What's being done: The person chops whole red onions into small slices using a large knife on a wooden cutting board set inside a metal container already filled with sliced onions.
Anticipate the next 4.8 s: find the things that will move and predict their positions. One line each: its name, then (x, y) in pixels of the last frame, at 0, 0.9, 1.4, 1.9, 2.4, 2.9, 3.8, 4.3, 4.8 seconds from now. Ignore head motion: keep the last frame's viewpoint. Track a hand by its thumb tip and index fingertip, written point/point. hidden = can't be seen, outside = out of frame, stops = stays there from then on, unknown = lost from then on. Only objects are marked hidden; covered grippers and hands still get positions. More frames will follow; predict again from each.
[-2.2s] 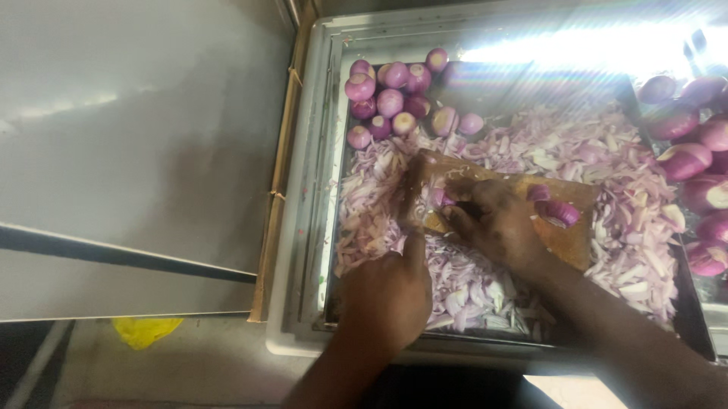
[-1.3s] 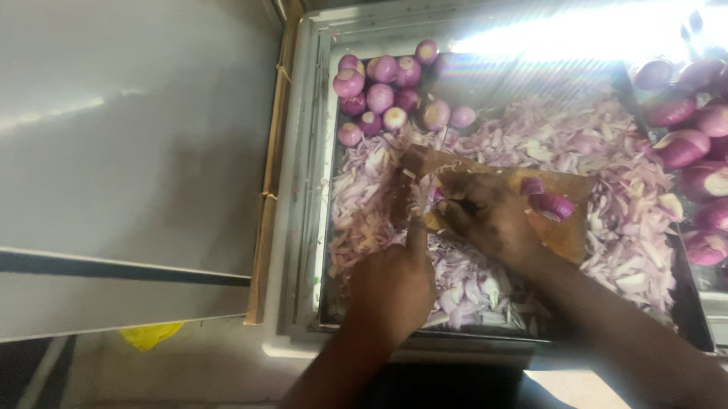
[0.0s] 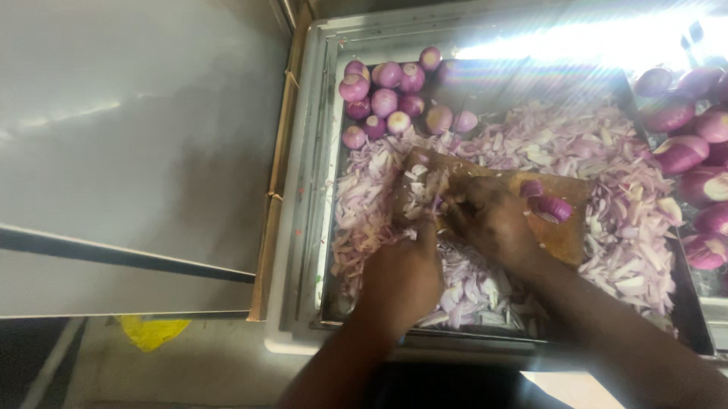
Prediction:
long knife with blue handle: (435, 199) (436, 190) (443, 187) (445, 194) (445, 193) (451, 194) (394, 202) (422, 207) (425, 201)
sliced purple onion chunk: (551, 207) (551, 207) (551, 207) (551, 207) (551, 207) (551, 207) (503, 204) (437, 195) (439, 194)
left hand: (428, 255)/(425, 214) (434, 249)/(427, 207) (436, 249)/(430, 209) (436, 253)/(430, 211) (442, 248)/(435, 208) (441, 250)/(438, 213) (397, 265)/(383, 217) (417, 275)/(410, 233) (420, 262)/(413, 218)
right hand: (449, 207)/(452, 197) (455, 208)/(459, 201) (454, 210)/(456, 199) (464, 209)/(467, 196) (465, 201)/(463, 184) (461, 204)/(472, 190) (500, 228)/(500, 203) (441, 210)/(437, 194) (442, 207)/(446, 192)

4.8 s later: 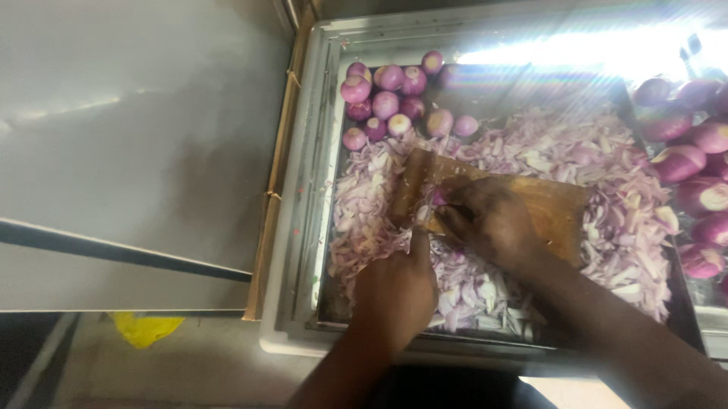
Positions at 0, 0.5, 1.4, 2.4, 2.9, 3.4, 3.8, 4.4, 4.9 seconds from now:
long knife with blue handle: (427, 204) (431, 195) (432, 194) (437, 188) (441, 188) (440, 183) (443, 184) (447, 185) (424, 190)
left hand: (421, 266)/(414, 221) (432, 260)/(424, 216) (434, 253)/(428, 216) (438, 247)/(429, 204) (441, 245)/(433, 201) (440, 240)/(429, 204) (441, 238)/(431, 202) (444, 234)/(436, 201) (423, 241)/(407, 206)
right hand: (444, 211)/(447, 196) (443, 213)/(449, 198) (444, 213)/(450, 201) (450, 209)/(453, 199) (451, 210)/(457, 201) (448, 210)/(457, 204) (450, 216)/(452, 202) (454, 213)/(455, 213) (454, 209)/(456, 195)

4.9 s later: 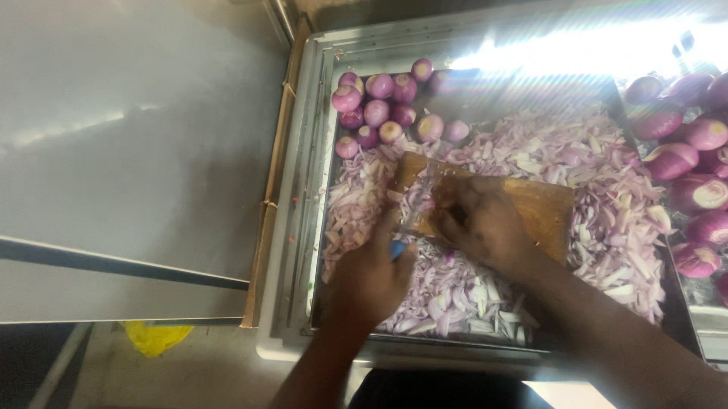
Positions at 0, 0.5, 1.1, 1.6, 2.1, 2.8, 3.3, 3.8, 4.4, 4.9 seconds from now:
long knife with blue handle: (409, 199) (329, 190) (323, 192) (350, 205) (345, 244) (397, 207) (383, 216) (402, 216) (407, 219) (410, 216)
whole peeled red onion: (346, 98) (346, 98) (346, 98) (338, 95) (433, 182) (441, 211) (432, 211) stops
left hand: (410, 249)/(394, 214) (354, 280)/(347, 270) (348, 297)/(337, 276) (359, 294)/(345, 274) (364, 301)/(346, 267) (399, 295)/(378, 256) (382, 299)/(370, 258) (402, 301)/(387, 254) (411, 291)/(392, 242) (409, 291)/(395, 242)
right hand: (441, 217)/(443, 203) (398, 236)/(381, 216) (373, 140)/(372, 117) (338, 118)/(346, 98) (427, 189)/(433, 185) (442, 234)/(441, 189) (431, 226)/(423, 186) (435, 232)/(438, 192) (433, 237)/(439, 187) (430, 237)/(430, 209)

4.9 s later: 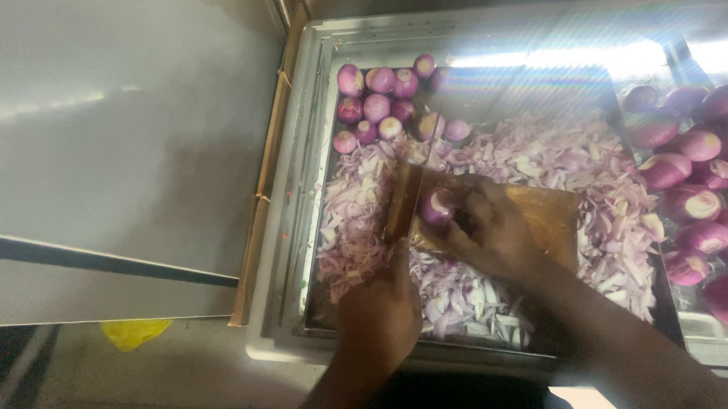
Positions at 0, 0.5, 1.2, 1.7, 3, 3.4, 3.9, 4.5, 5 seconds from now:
long knife with blue handle: (414, 211) (421, 212) (420, 216) (422, 206) (424, 227) (428, 213) (425, 227) (429, 214) (429, 212)
left hand: (410, 286)/(398, 237) (416, 284)/(407, 234) (422, 286)/(410, 238) (423, 265)/(414, 223) (425, 301)/(411, 249) (431, 287)/(418, 238) (428, 313)/(408, 260) (430, 295)/(415, 242) (431, 283)/(416, 238)
right hand: (435, 234)/(436, 205) (442, 227)/(445, 198) (439, 233)/(446, 207) (442, 229)/(449, 203) (447, 233)/(451, 213) (444, 236)/(450, 207) stops

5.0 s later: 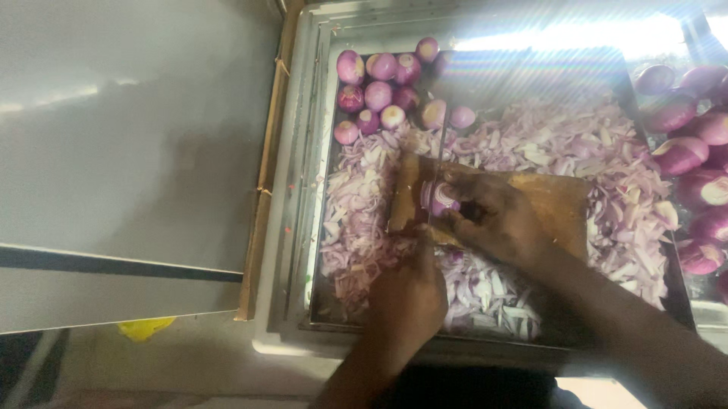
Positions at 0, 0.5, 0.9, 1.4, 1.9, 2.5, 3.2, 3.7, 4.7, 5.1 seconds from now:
long knife with blue handle: (433, 201) (432, 211) (434, 220) (433, 207) (431, 219) (437, 204) (437, 219) (434, 223) (435, 206) (435, 210)
left hand: (435, 274)/(421, 228) (434, 293)/(418, 242) (439, 295)/(422, 240) (436, 277)/(422, 229) (438, 296)/(418, 242) (443, 274)/(431, 227) (447, 298)/(425, 239) (438, 298)/(420, 242) (438, 285)/(423, 240) (439, 290)/(423, 240)
right hand: (443, 222)/(452, 196) (449, 223)/(459, 213) (449, 217)/(459, 199) (449, 222)/(456, 199) (446, 218)/(455, 192) (450, 223)/(455, 199) (446, 219)/(455, 199) (447, 218)/(457, 201) (448, 219)/(452, 197) (448, 220)/(451, 199)

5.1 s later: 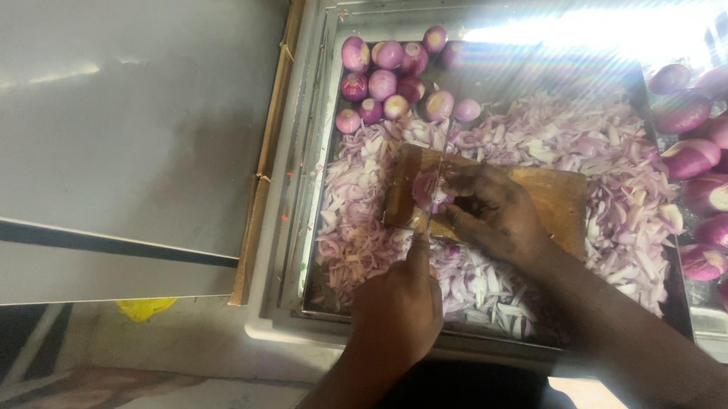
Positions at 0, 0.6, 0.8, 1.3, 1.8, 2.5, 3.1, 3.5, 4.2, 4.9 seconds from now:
long knife with blue handle: (432, 202) (428, 224) (435, 198) (428, 201) (426, 209) (428, 202) (428, 197) (428, 195) (422, 194) (419, 192)
whole peeled red onion: (432, 190) (428, 191) (427, 193) (422, 193) (424, 189) (423, 188) (418, 186) stops
left hand: (432, 282)/(418, 231) (430, 309)/(409, 247) (430, 290)/(418, 232) (428, 274)/(416, 224) (427, 291)/(413, 244) (422, 288)/(411, 241) (426, 274)/(413, 225) (423, 281)/(406, 230) (421, 272)/(408, 228) (414, 284)/(399, 244)
right hand: (445, 213)/(449, 191) (442, 215)/(451, 209) (442, 210)/(451, 202) (442, 219)/(449, 194) (443, 212)/(450, 198) (440, 212)/(450, 195) (438, 209)/(448, 195) (436, 206)/(443, 192) stops

